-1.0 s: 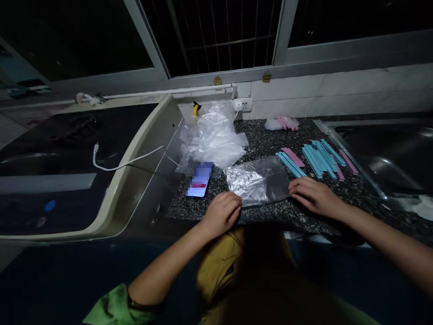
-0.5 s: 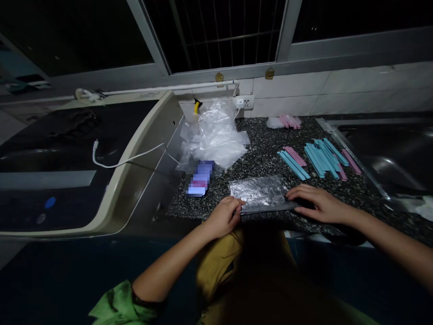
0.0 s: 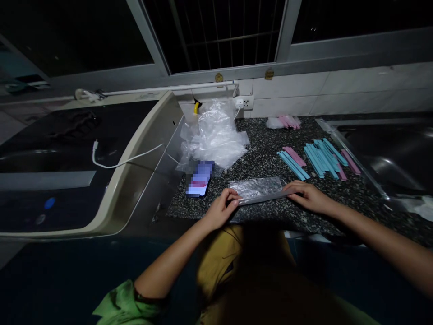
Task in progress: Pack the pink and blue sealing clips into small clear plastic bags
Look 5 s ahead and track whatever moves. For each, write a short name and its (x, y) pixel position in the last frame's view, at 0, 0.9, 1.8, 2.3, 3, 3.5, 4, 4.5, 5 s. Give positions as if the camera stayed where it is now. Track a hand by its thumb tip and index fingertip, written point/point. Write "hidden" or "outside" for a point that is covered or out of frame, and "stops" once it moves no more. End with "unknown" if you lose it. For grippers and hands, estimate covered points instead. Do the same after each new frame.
small clear plastic bag: (258, 190) (257, 185) (255, 184) (252, 183) (258, 186) (254, 191) (254, 191) (264, 194) (261, 183)
left hand: (237, 201)/(236, 197) (232, 188)/(230, 177) (244, 198)/(244, 191) (244, 186)/(244, 187) (237, 178)/(237, 182) (243, 184)/(242, 181) (236, 176)/(236, 180) (254, 173)/(253, 173) (249, 165)/(247, 169)
right hand: (287, 194)/(282, 196) (282, 179)/(283, 180) (266, 191)/(269, 194) (259, 191)/(259, 184) (283, 186)/(281, 188) (265, 185)/(267, 189) (273, 189)/(274, 194) (259, 181)/(260, 183) (260, 167)/(262, 166)

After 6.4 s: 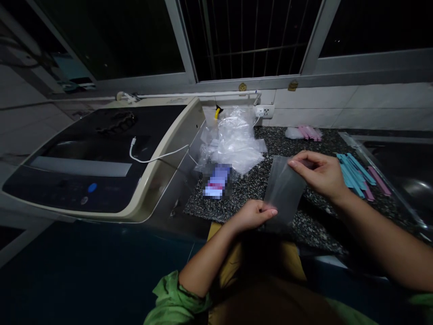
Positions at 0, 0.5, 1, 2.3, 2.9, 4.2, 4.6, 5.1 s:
small clear plastic bag: (284, 193) (274, 184) (266, 179) (264, 186) (257, 186) (260, 192) (261, 194) (260, 196)
pink sealing clip: (317, 168) (317, 168) (317, 168) (317, 168) (318, 165) (274, 167) (265, 173) (269, 175)
left hand: (277, 213)/(277, 219) (276, 175)/(273, 177) (268, 166)/(265, 170) (264, 172)/(258, 179) (254, 172)/(251, 178) (262, 175)/(260, 176) (263, 177)/(260, 178) (265, 178)/(262, 179)
right hand: (288, 161)/(290, 166) (279, 163)/(279, 162) (270, 198)/(274, 204) (321, 169)/(324, 170) (319, 169)/(326, 173) (280, 173)/(281, 176) (271, 180)/(272, 183) (277, 179)/(278, 186)

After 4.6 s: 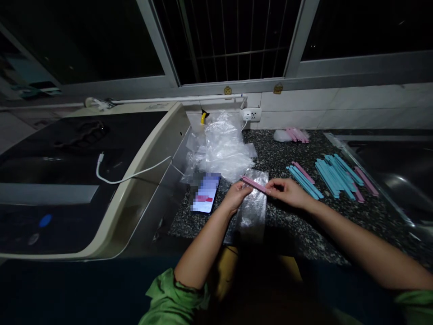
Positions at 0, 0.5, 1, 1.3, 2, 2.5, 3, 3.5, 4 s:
left hand: (255, 188)/(252, 188) (257, 189)/(254, 189) (257, 186)/(255, 188) (258, 186)/(254, 187) (257, 194)/(256, 189) (244, 179)/(246, 184) (249, 178)/(249, 189) stops

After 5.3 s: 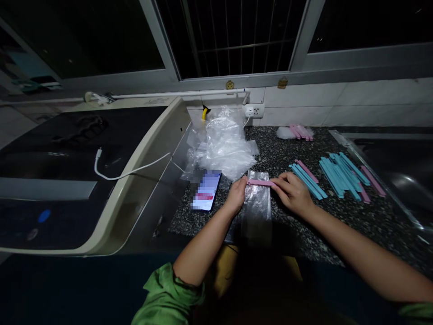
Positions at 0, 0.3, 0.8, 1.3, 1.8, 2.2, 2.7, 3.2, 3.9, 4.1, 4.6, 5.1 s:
pink sealing clip: (260, 182) (261, 182) (262, 180) (265, 180) (268, 180) (271, 180) (277, 180) (279, 178) (282, 176) (281, 175) (281, 175) (281, 179)
left hand: (247, 174)/(250, 185) (248, 174)/(250, 186) (247, 173)/(250, 184) (246, 173)/(249, 184) (244, 172)/(248, 183) (244, 172)/(247, 183) (243, 171)/(246, 183) (241, 171)/(245, 180) (238, 171)/(243, 179) (238, 170)/(243, 179) (239, 170)/(244, 178) (242, 172)/(246, 180)
right hand: (273, 185)/(269, 181) (274, 185)/(269, 181) (274, 184)/(270, 180) (276, 183)/(271, 177) (278, 182)/(273, 177) (279, 181)/(277, 177) (283, 179)/(282, 177) (284, 178)/(283, 175) (283, 176)/(283, 174) (284, 175)/(282, 173) (284, 176)/(281, 174) (277, 180)/(278, 176)

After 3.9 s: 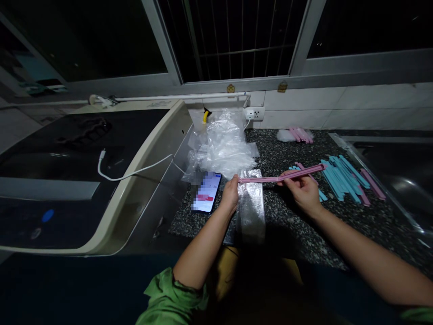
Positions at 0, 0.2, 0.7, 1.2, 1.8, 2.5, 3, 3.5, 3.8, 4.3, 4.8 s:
small clear plastic bag: (252, 206) (252, 206) (252, 206) (254, 208) (255, 205) (240, 202) (250, 200) (246, 203) (254, 204) (254, 208) (253, 208)
pink sealing clip: (281, 178) (281, 178) (281, 178) (281, 181) (280, 182) (279, 181) (295, 172) (287, 174) (284, 179) (283, 182) (280, 184)
left hand: (239, 172)/(243, 181) (238, 172)/(243, 181) (239, 172)/(245, 180) (243, 174)/(246, 182) (247, 177)/(248, 179) (235, 178)/(235, 182) (251, 180)/(248, 180) (249, 181)/(246, 185) (254, 183)/(252, 184) (257, 185)/(256, 185) (256, 184)/(256, 185)
right hand: (283, 178)/(283, 176) (284, 177)/(282, 175) (284, 178)/(280, 176) (277, 182)/(278, 178) (277, 184)/(277, 183) (278, 182)/(277, 182) (289, 173)/(287, 173) (284, 176)/(282, 175) (280, 179)/(278, 178) (278, 183)/(277, 181) (276, 185)/(273, 184)

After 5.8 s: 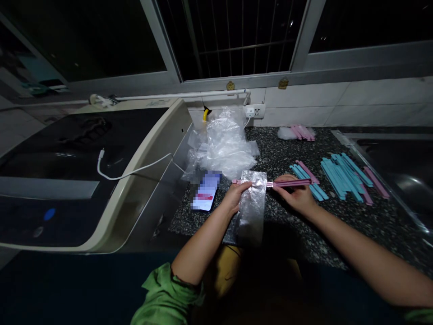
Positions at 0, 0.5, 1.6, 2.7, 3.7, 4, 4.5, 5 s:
pink sealing clip: (274, 184) (274, 185) (269, 182) (259, 182) (257, 183) (257, 183) (258, 184) (261, 184)

